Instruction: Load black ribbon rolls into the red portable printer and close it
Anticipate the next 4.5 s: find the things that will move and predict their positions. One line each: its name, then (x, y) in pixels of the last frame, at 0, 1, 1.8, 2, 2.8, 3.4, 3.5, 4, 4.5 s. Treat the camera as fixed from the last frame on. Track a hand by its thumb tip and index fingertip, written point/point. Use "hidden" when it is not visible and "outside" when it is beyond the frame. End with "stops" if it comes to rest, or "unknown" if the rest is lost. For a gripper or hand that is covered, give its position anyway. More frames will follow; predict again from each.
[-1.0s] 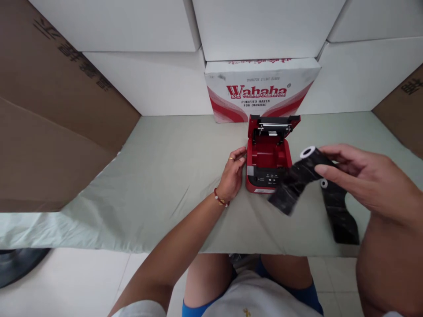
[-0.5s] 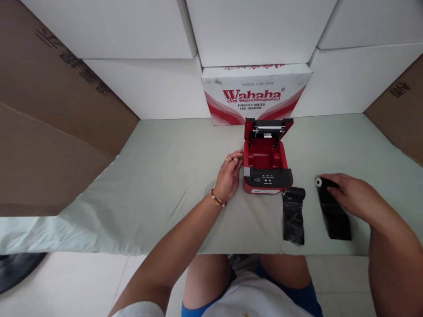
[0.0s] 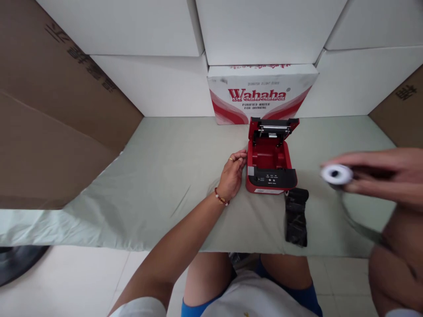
black ribbon roll: (344, 180) (265, 161) hidden hidden hidden (267, 164) (266, 161) (271, 162) (334, 211)
left hand: (244, 156)/(244, 156) (273, 199)/(290, 182) (271, 198)/(282, 177) (246, 173)/(252, 150) (252, 169)/(235, 137) (235, 157)/(235, 156) (237, 165)/(237, 165) (238, 170)/(238, 170) (242, 162)/(231, 164)
right hand: (319, 173)/(317, 166) (294, 122)/(288, 112) (295, 167)/(282, 160) (296, 167)/(283, 159) (294, 182)/(282, 179) (276, 154)/(270, 156) (274, 155)/(269, 155) (277, 157)/(272, 150) (318, 184)/(311, 178)

